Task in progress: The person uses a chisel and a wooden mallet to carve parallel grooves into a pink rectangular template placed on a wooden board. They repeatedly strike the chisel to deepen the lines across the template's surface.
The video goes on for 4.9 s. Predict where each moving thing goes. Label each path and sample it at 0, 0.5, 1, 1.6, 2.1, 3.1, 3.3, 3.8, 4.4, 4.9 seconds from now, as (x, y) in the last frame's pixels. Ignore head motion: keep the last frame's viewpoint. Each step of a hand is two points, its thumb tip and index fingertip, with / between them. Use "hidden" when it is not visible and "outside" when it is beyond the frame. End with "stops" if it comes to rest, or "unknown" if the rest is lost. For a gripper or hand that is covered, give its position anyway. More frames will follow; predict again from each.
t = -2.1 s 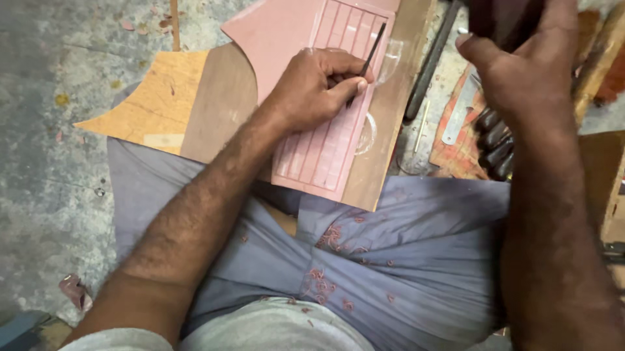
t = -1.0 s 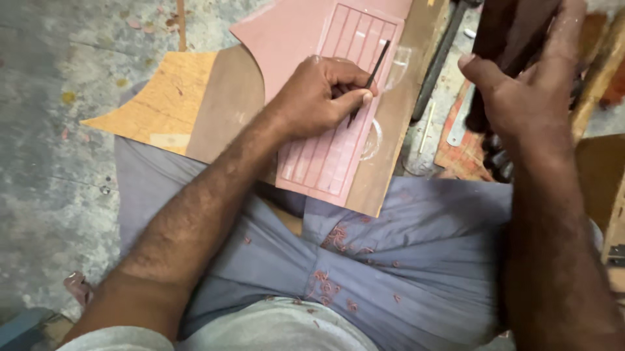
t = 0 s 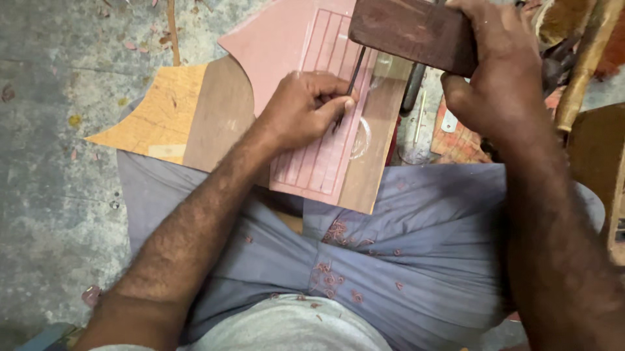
thin dark metal chisel: (352, 85) (353, 85) (356, 90) (344, 140) (376, 153) (362, 73) (363, 73) (360, 76) (359, 77) (358, 83)
dark wooden block mallet: (415, 34) (459, 32) (462, 33) (395, 35) (394, 7) (415, 13) (471, 16) (478, 22) (462, 26) (447, 34)
left hand: (352, 98)/(354, 94) (354, 100)/(353, 102) (354, 105)/(350, 109) (345, 144)/(350, 137) (373, 161)/(372, 156) (361, 93)/(365, 84) (361, 96)/(361, 91) (359, 96)/(363, 92) (357, 101)/(361, 95) (360, 100)/(362, 88)
right hand: (444, 71)/outside (447, 71)/outside (436, 70)/(464, 2) (399, 89)/(435, 31) (396, 56)/outside (453, 44)/outside (459, 48)/(473, 7) (457, 56)/(472, 12) (460, 57)/(475, 9) (455, 73)/(475, 8)

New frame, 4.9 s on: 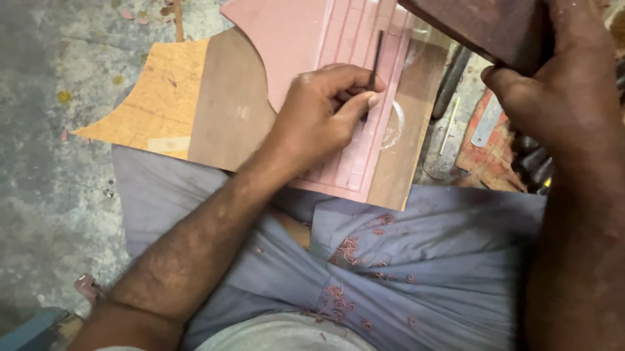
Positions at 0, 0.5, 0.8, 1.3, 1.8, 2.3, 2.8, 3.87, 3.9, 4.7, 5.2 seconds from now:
thin dark metal chisel: (373, 78) (379, 73) (376, 79) (378, 84) (358, 103) (373, 79) (381, 85) (378, 93) (379, 94) (380, 98) (320, 60)
dark wooden block mallet: (483, 24) (476, 29) (467, 32) (522, 31) (520, 25) (520, 47) (527, 48) (515, 37) (522, 40) (533, 39) (433, 66)
left hand: (374, 98)/(377, 84) (374, 100)/(380, 89) (373, 104)/(381, 93) (372, 107)/(380, 98) (362, 118)/(364, 114) (370, 102)/(374, 96) (374, 112)/(379, 100) (371, 117)/(378, 107) (371, 118)/(377, 108) (372, 121)/(369, 116) (321, 88)/(329, 84)
right hand: (487, 71)/outside (507, 71)/(541, 16) (491, 71)/(523, 21) (475, 64)/outside (502, 78)/(563, 0) (503, 86)/(549, 38) (500, 84)/(524, 56) (475, 68)/(516, 8) (475, 68)/(517, 7) (478, 87)/(542, 2) (433, 119)/(461, 64)

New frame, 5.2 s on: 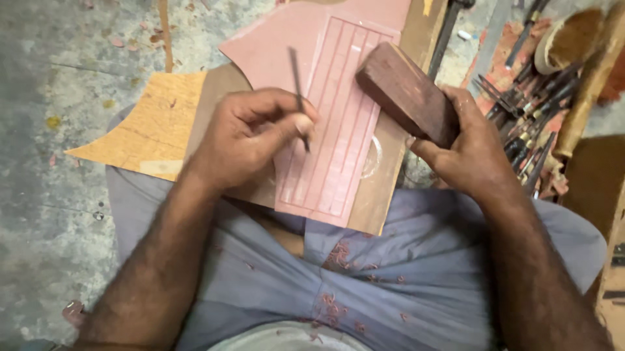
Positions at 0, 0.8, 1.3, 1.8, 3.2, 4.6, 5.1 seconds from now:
thin dark metal chisel: (300, 100) (288, 106) (289, 79) (291, 48) (345, 92) (350, 89) (342, 119)
dark wooden block mallet: (408, 95) (422, 39) (428, 52) (438, 59) (455, 47) (439, 47) (438, 58)
left hand: (302, 126)/(310, 121) (298, 128)/(298, 127) (388, 247)/(386, 236) (302, 52)/(313, 60) (342, 115)/(350, 108) (349, 115)/(357, 107) (341, 146)/(349, 133)
right hand: (411, 143)/(435, 91) (412, 103)/(444, 51) (414, 107)/(443, 56) (416, 111)/(446, 65) (456, 85)/(483, 38) (455, 79)/(485, 34) (452, 105)/(474, 33)

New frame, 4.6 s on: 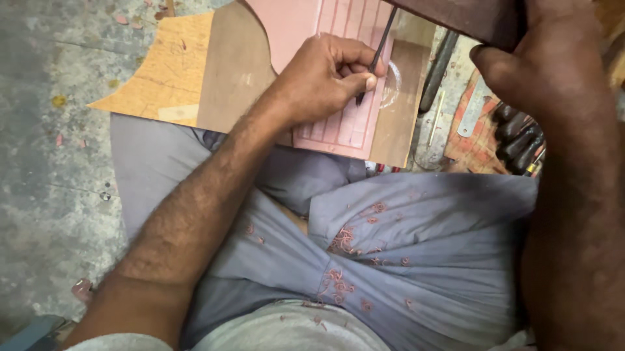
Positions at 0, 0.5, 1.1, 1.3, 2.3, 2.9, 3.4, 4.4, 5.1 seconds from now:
thin dark metal chisel: (377, 56) (371, 78) (371, 61) (376, 61) (375, 68) (356, 90) (354, 52) (163, 7) (289, 39)
dark wooden block mallet: (464, 17) (464, 25) (487, 34) (510, 27) (489, 22) (501, 19) (483, 15) (442, 12) outside
left hand: (375, 81)/(382, 74) (369, 105)/(377, 93) (371, 79)/(378, 67) (374, 83)/(382, 71) (374, 90)/(379, 83) (358, 116)/(364, 107) (358, 67)/(361, 56) (174, 25)/(180, 38) (406, 155)/(409, 152)
right hand: (478, 49)/(510, 2) (474, 73)/outside (474, 67)/(511, 11) (487, 60)/(512, 19) (476, 51)/outside (476, 61)/outside (462, 64)/outside (427, 76)/(458, 10) (496, 59)/(545, 6)

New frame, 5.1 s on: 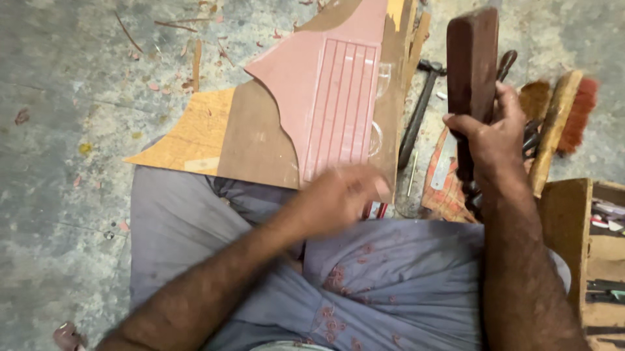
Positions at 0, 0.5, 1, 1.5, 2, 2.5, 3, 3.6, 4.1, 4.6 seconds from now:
thin dark metal chisel: (286, 98) (351, 116) (359, 122) (356, 126) (356, 126) (359, 127) (358, 132) (345, 137) (356, 130) (358, 138)
dark wooden block mallet: (472, 78) (438, 84) (412, 84) (410, 86) (410, 88) (416, 88) (420, 89) (418, 94) (439, 94) (413, 98)
left hand: (381, 191)/(383, 189) (353, 130)/(358, 120) (360, 135)/(365, 129) (357, 137)/(363, 131) (358, 141)/(361, 138) (358, 143)/(363, 138) (357, 148)/(361, 143) (350, 158)/(354, 152) (357, 146)/(361, 138) (357, 151)/(360, 145)
right hand: (446, 120)/(477, 84) (424, 121)/(454, 76) (436, 110)/(451, 58) (436, 112)/(449, 59) (431, 119)/(454, 61) (431, 117)/(455, 63) (427, 122)/(449, 70) (433, 130)/(444, 83) (431, 122)/(454, 73) (431, 123)/(450, 76)

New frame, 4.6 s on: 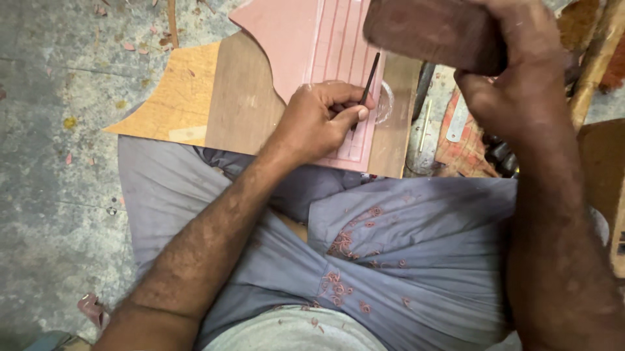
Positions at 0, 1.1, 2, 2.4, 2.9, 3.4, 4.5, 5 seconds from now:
thin dark metal chisel: (365, 93) (365, 101) (367, 104) (369, 107) (368, 111) (370, 115) (366, 120) (364, 122)
dark wooden block mallet: (436, 34) (433, 45) (460, 39) (470, 50) (487, 49) (455, 41) (427, 60) (416, 60)
left hand: (365, 109)/(368, 101) (365, 114)/(368, 110) (366, 119)/(370, 112) (366, 123)/(370, 119) (366, 125)/(370, 123) (370, 130)/(373, 130) (361, 133)/(369, 126) (361, 136)/(367, 130)
right hand: (459, 66)/outside (461, 79)/(476, 19) (461, 77)/(491, 13) (455, 86)/(487, 17) (453, 83)/(493, 9) (455, 94)/(478, 33) (441, 92)/(466, 29) (439, 83)/(465, 21)

